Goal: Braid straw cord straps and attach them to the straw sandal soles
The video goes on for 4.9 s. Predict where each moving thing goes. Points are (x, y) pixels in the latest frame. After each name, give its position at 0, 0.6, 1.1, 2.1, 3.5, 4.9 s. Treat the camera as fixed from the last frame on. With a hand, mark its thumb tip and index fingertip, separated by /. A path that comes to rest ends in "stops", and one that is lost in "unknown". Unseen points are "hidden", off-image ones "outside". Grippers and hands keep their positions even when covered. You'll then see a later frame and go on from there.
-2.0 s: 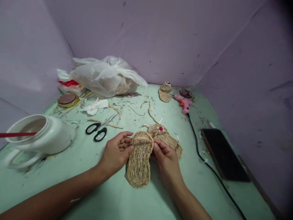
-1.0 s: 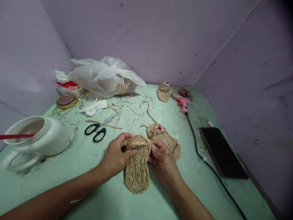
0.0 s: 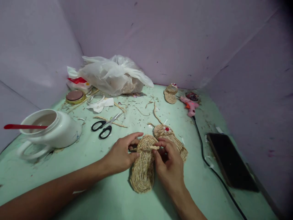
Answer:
plain woven straw sandal sole with strap: (143, 164) (141, 169) (142, 168) (146, 159) (144, 157) (140, 169)
left hand: (140, 154)/(143, 134) (141, 156)/(147, 140) (142, 153)/(144, 154) (139, 147)/(140, 140) (141, 143)/(138, 134) (148, 141)/(147, 144)
right hand: (157, 150)/(156, 144) (150, 154)/(145, 154) (151, 154)/(148, 154) (156, 147)/(160, 136) (155, 146)/(156, 135) (149, 146)/(149, 139)

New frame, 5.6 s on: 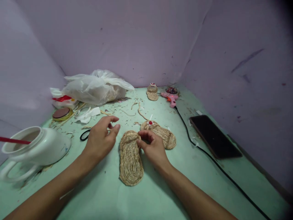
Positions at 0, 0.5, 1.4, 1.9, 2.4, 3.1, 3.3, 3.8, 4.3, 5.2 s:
plain woven straw sandal sole with strap: (130, 158) (127, 160) (127, 159) (128, 158) (123, 155) stops
short braided straw cord: (87, 128) (87, 128) (87, 128) (87, 128) (87, 128) (87, 128) (87, 128) (98, 130) (89, 116) (106, 134)
black-handled scissors: (92, 131) (92, 131) (92, 131) (92, 131) (92, 131) (92, 131) (92, 131) (92, 131) (95, 129) (107, 132)
left hand: (119, 126)/(119, 122) (122, 150)/(123, 142) (122, 144)/(121, 140) (122, 145)/(122, 141) (119, 140)/(119, 138) (120, 145)/(121, 140) (121, 148)/(122, 146) (101, 131)/(106, 132) (87, 110)/(90, 112) (107, 124)/(105, 128)
right hand: (138, 140)/(138, 134) (135, 141)/(140, 134) (137, 140)/(140, 138) (139, 139)/(143, 138) (135, 140)/(141, 137) (134, 144)/(136, 136) (138, 142)/(139, 136) (151, 133)/(153, 131) (148, 135)/(149, 134) (123, 154)/(119, 160)

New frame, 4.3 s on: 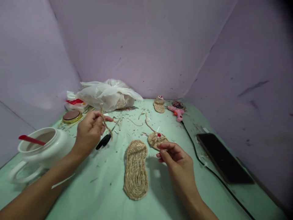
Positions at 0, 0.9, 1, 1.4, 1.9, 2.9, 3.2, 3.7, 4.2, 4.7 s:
short braided straw cord: (105, 123) (123, 143) (123, 143) (123, 146) (114, 134) (114, 136) (118, 140) (138, 163) (138, 139) (136, 136)
black-handled scissors: (107, 136) (118, 142) stops
left hand: (103, 117)/(106, 119) (120, 133)/(118, 136) (121, 132)/(119, 137) (123, 133)/(121, 139) (109, 125)/(107, 128) (110, 131)/(109, 132) (114, 133)/(111, 132) (136, 152)/(135, 154) (130, 137)/(143, 136) (133, 138)/(137, 139)
right hand: (160, 148)/(160, 147) (136, 167)/(129, 172) (135, 169)/(129, 175) (131, 175)/(138, 187) outside (146, 175)/(149, 178) outside (143, 173)/(145, 183) (151, 158)/(150, 165) (147, 158)/(147, 154)

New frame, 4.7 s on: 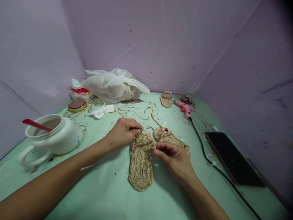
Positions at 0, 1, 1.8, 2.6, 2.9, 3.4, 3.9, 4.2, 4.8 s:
short braided straw cord: (143, 128) (142, 127) (147, 130) (141, 131) (141, 131) (141, 131) (138, 130) (141, 132) (141, 134)
left hand: (139, 130)/(144, 132) (127, 126)/(135, 126) (141, 133)/(146, 135) (136, 132)/(142, 135) (135, 132)/(140, 136) (136, 133)/(140, 136) (131, 132)/(135, 133) (136, 134)/(139, 137) (136, 138)/(141, 140)
right hand: (153, 152)/(153, 148) (169, 144)/(165, 146) (157, 150)/(159, 148) (152, 149)/(152, 151) stops

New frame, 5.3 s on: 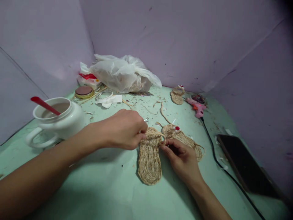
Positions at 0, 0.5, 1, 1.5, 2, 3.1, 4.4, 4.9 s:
plain woven straw sandal sole with strap: (150, 156) (150, 156) (150, 156) (151, 153) (151, 153) (162, 147) (164, 148) (162, 151)
short braided straw cord: (147, 135) (149, 155) (134, 172) stops
black-handled scissors: (130, 126) (130, 126) (130, 126) (130, 126) (130, 126) (126, 108) (147, 144) (144, 141)
left hand: (144, 136)/(138, 140) (153, 158)/(138, 162) (137, 155)/(130, 149) (151, 141)/(151, 138) (149, 141)/(149, 139) (123, 112)/(122, 108) (134, 156)/(141, 150) (146, 147)/(145, 148)
right hand: (162, 146)/(162, 146) (159, 161)/(155, 160) (158, 145)/(159, 148) (163, 146)/(165, 147) (162, 147)/(164, 147) (168, 143)/(167, 137) (169, 145)/(170, 143) (170, 148)/(169, 145)

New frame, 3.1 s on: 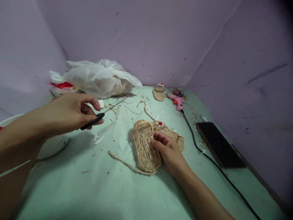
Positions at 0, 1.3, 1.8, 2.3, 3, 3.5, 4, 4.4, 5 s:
plain woven straw sandal sole with strap: (146, 146) (147, 147) (146, 149) (145, 152) (144, 153) (147, 153) (146, 149) (148, 147) (148, 146)
short braided straw cord: (130, 167) (130, 167) (130, 167) (130, 167) (130, 167) (130, 167) (130, 167) (132, 161) (142, 161)
black-handled scissors: (102, 115) (130, 147) (126, 144) (129, 148) (134, 154) (137, 150) (91, 127) stops
left hand: (100, 119)/(100, 114) (116, 162)/(125, 153) (126, 150)/(128, 150) (124, 155)/(128, 159) (127, 161)/(128, 161) (134, 157)/(135, 162) (82, 123)/(84, 128) (129, 176)/(137, 175) (124, 176)/(134, 175)
right hand: (150, 141)/(149, 135) (151, 143)/(151, 140) (152, 145)/(151, 143) (151, 147)/(148, 145) (150, 146)/(149, 146) (148, 146)/(152, 144) (147, 146)/(153, 141) (149, 143)/(154, 138) (150, 141)/(155, 136)

